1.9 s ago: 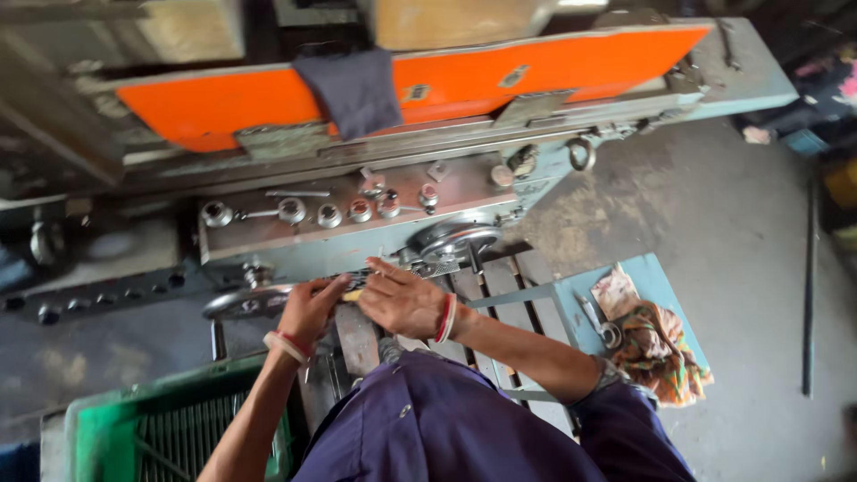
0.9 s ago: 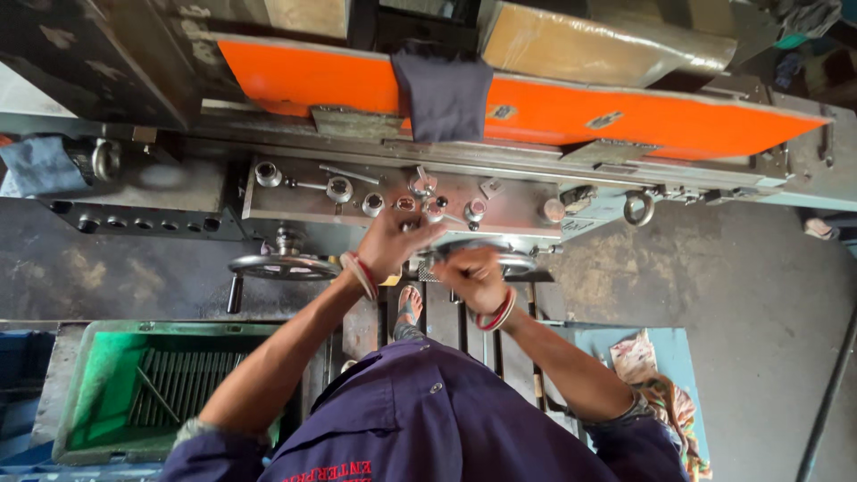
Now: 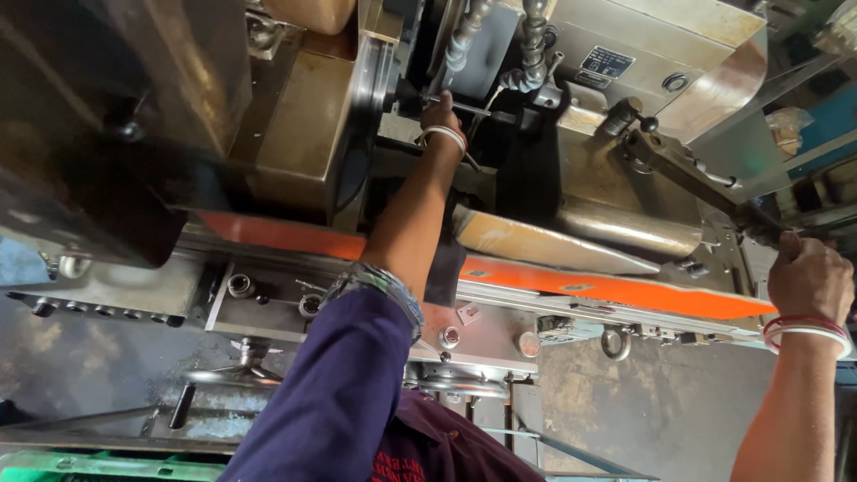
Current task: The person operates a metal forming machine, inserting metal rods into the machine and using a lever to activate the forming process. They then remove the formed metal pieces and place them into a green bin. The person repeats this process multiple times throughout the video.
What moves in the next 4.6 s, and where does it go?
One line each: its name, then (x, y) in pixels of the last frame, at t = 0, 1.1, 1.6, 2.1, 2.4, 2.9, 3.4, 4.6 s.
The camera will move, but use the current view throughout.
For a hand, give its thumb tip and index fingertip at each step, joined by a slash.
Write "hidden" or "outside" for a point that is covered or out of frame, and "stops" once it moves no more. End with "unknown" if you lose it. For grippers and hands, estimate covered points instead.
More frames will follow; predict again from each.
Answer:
long tailstock lever: (710, 191) (710, 188) (709, 188) (696, 195) (703, 189) (698, 177) stops
small control lever with black knob: (285, 300) (285, 300) (285, 300) (285, 300) (285, 300) (285, 300) (281, 308) (273, 331)
steel rod: (469, 158) (465, 149) (443, 95) (452, 92) (449, 92) (439, 120) (439, 120) hidden
steel rod: (469, 108) hidden (437, 112) (444, 109) (441, 109) (462, 160) hidden hidden
small metal clamp ring: hidden (425, 99) (400, 74) (411, 72) (409, 75) (371, 124) (371, 124) hidden
small metal clamp ring: (426, 102) hidden (399, 118) (400, 123) (398, 123) (301, 179) (122, 284) (183, 409)
left hand: (442, 73)/(452, 91) (442, 95)/(457, 104) (419, 78)/(424, 75) (418, 78)/(422, 69) (417, 74)/(419, 65) (464, 102)/(461, 105) (146, 284)/(150, 282) (205, 381)/(198, 407)
right hand: (789, 243)/(793, 262) (788, 219)/(780, 232) (785, 216)/(777, 232) (770, 238)/(770, 268) (764, 242)/(793, 234) (471, 374)/(461, 348) (250, 353)/(244, 301) (230, 390)/(224, 416)

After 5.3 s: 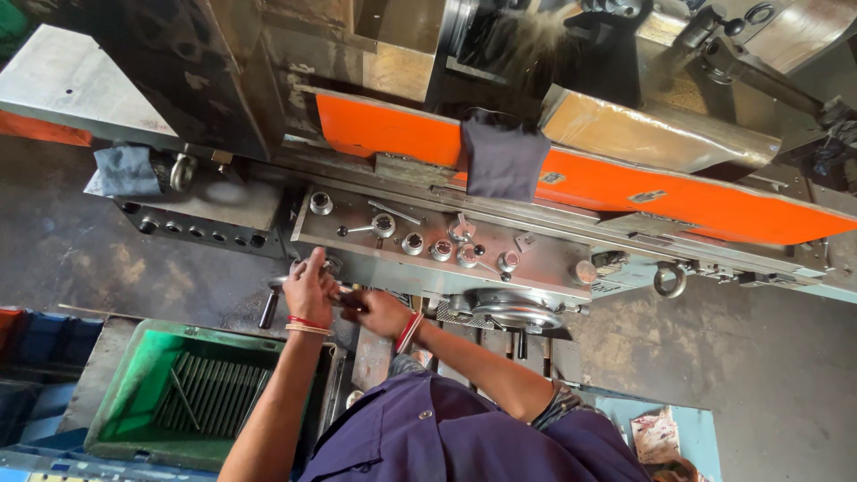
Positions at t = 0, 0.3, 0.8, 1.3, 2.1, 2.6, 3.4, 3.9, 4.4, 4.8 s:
steel rod: hidden (337, 317) (282, 374) (279, 427) (274, 432) stops
steel rod: hidden hidden hidden hidden hidden hidden (203, 411) (369, 379) (375, 329) (397, 335)
small metal clamp ring: (325, 272) (348, 298) hidden hidden hidden hidden (357, 357) (398, 386) (386, 354) (405, 334)
small hex key: (347, 288) hidden hidden hidden hidden hidden hidden hidden (400, 372) (427, 339)
left hand: (316, 245)/(315, 259) (326, 301)/(326, 295) (282, 386)/(273, 391) (284, 426)/(266, 427) unknown
right hand: (345, 306)/(344, 302) (369, 319)/(362, 309) (336, 353)/(337, 338) (388, 342)/(392, 336) (422, 346)/(428, 346) (411, 352)/(417, 350) (352, 371)/(349, 362) (382, 396)/(394, 388) (397, 389)/(409, 379) (443, 359)/(438, 353)

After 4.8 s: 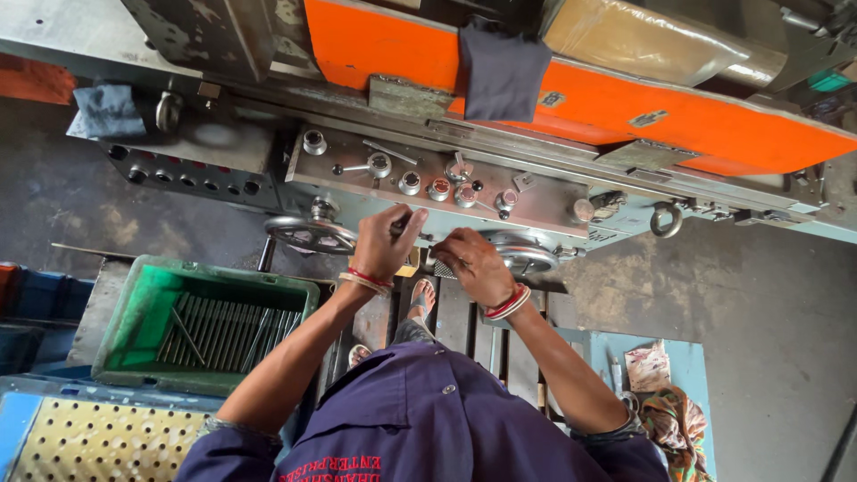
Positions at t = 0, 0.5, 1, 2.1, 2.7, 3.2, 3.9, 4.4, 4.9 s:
steel rod: (398, 230) (377, 287) (368, 296) (370, 292) (456, 122) outside outside outside outside
small metal clamp ring: (406, 229) (403, 230) (397, 238) (399, 229) (412, 168) hidden hidden hidden hidden
small hex key: (427, 238) (425, 241) (414, 249) (421, 245) (439, 192) hidden hidden hidden hidden
left hand: (422, 213)/(412, 226) (421, 216)/(414, 243) (412, 223)/(406, 249) (419, 215)/(409, 246) (427, 159)/(427, 171) outside outside outside outside
right hand: (443, 257)/(438, 252) (435, 258)/(435, 247) (420, 264)/(422, 256) (427, 266)/(431, 271) (461, 206)/(454, 236) (842, 65)/(840, 46) outside stops

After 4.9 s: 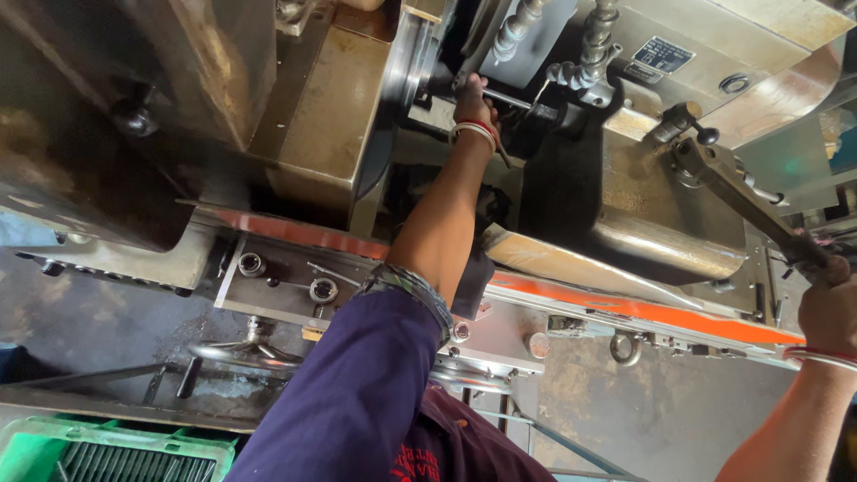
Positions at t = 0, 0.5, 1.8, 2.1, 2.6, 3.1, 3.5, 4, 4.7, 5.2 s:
long tailstock lever: (753, 208) (743, 206) (756, 213) (730, 225) hidden hidden hidden hidden hidden hidden
small control lever with black knob: (296, 285) (296, 285) (296, 285) (296, 285) (317, 284) (273, 306) stops
steel rod: (503, 98) hidden (488, 106) (517, 143) (219, 428) outside outside outside outside hidden
steel rod: (501, 150) (507, 142) (501, 98) (499, 101) hidden hidden hidden hidden hidden hidden
small metal clamp ring: (459, 83) hidden (440, 108) (367, 152) (151, 281) outside outside outside outside outside
small hex key: hidden hidden hidden (757, 431) (358, 443) (81, 451) outside hidden hidden hidden
left hand: (470, 59)/(487, 70) (466, 77)/(477, 77) (462, 71)/(464, 66) (503, 108)/(506, 97) (194, 297)/(183, 273) (18, 465)/(53, 475) outside outside outside outside
right hand: (836, 268)/(829, 287) (818, 277)/(810, 301) (821, 276)/outside (733, 373)/(795, 367) (267, 334)/(268, 302) (94, 455)/(117, 459) outside outside outside/(52, 477) outside

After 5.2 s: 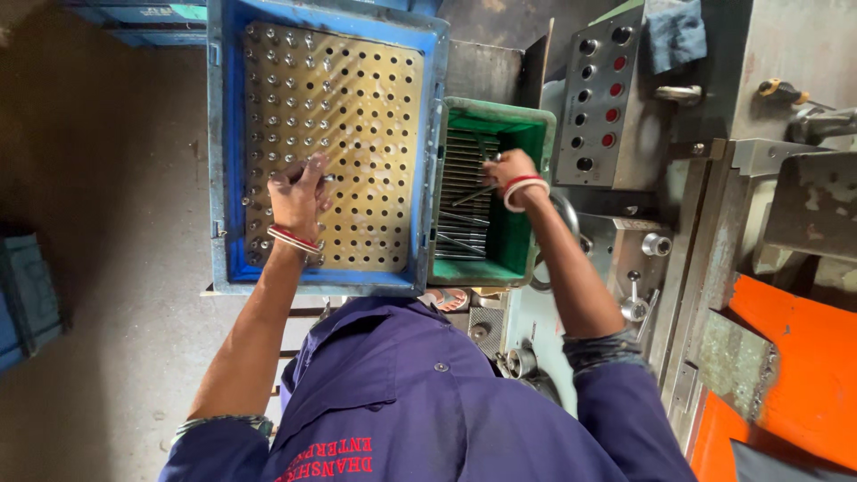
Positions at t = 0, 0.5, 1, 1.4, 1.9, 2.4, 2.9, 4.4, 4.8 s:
small metal clamp ring: (323, 179) (323, 184) (323, 193) (342, 196) (330, 203) (329, 208) (342, 207) (422, 228) (468, 225)
small hex key: hidden hidden hidden hidden hidden hidden hidden (462, 248) (497, 231)
left hand: (321, 157)/(327, 165) (317, 163)/(321, 175) (320, 169)/(324, 185) (341, 175)/(337, 197) (327, 184)/(327, 203) (326, 187)/(324, 210) (338, 194)/(336, 214) (430, 250)/(426, 238) (421, 242)/(420, 193)
right hand: (483, 156)/(480, 166) (502, 147)/(492, 136) (497, 158)/(500, 150) (470, 189)/(476, 196) (459, 240)/(460, 233) (442, 214)/(443, 207) (476, 245)/(475, 239) (465, 248)/(451, 244) (472, 221)/(471, 223)

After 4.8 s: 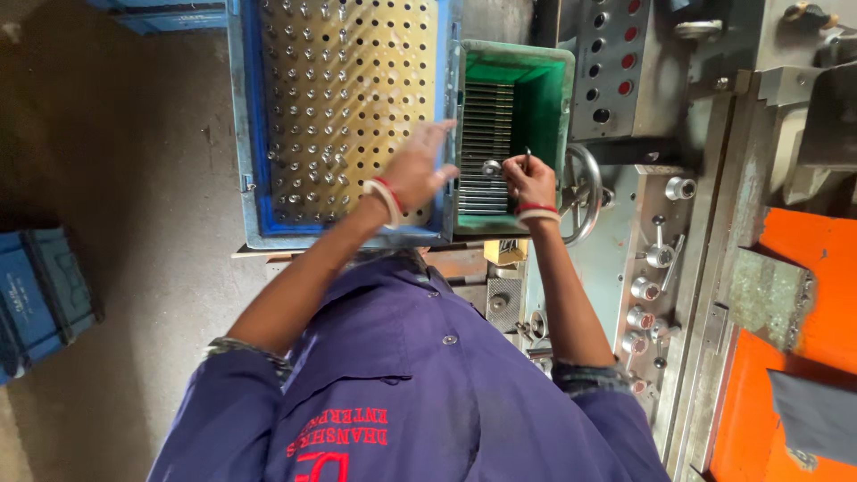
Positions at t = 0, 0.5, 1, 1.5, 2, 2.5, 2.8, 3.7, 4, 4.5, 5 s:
blue crate with perforated rod tray: (347, 107) (347, 107) (348, 108) (249, 73) (220, 72) (316, 70) (352, 89) (373, 110) stops
small metal clamp ring: (491, 169) (480, 179) (480, 179) (480, 179) (480, 179) (480, 179) (480, 179) (480, 179) (488, 165) (446, 165) (384, 157)
small hex key: (526, 159) hidden hidden hidden hidden hidden hidden hidden hidden (505, 150) (429, 214)
left hand: (455, 171)/(451, 121) (349, 93)/(344, 58) outside outside (73, 92)/(79, 94) (310, 175)/(294, 181) (381, 203)/(353, 202) (359, 260)/(351, 247) (376, 237)/(370, 225) (460, 167)/(465, 176) (391, 159)/(389, 169)
right hand: (501, 151)/(500, 155) (473, 157)/(485, 136) (392, 259)/(383, 257) (336, 139)/(354, 145) outside (339, 238)/(345, 213) (410, 238)/(408, 224) (497, 161)/(504, 156) (485, 168)/(497, 159) (486, 171)/(492, 167) (443, 216)/(441, 213)

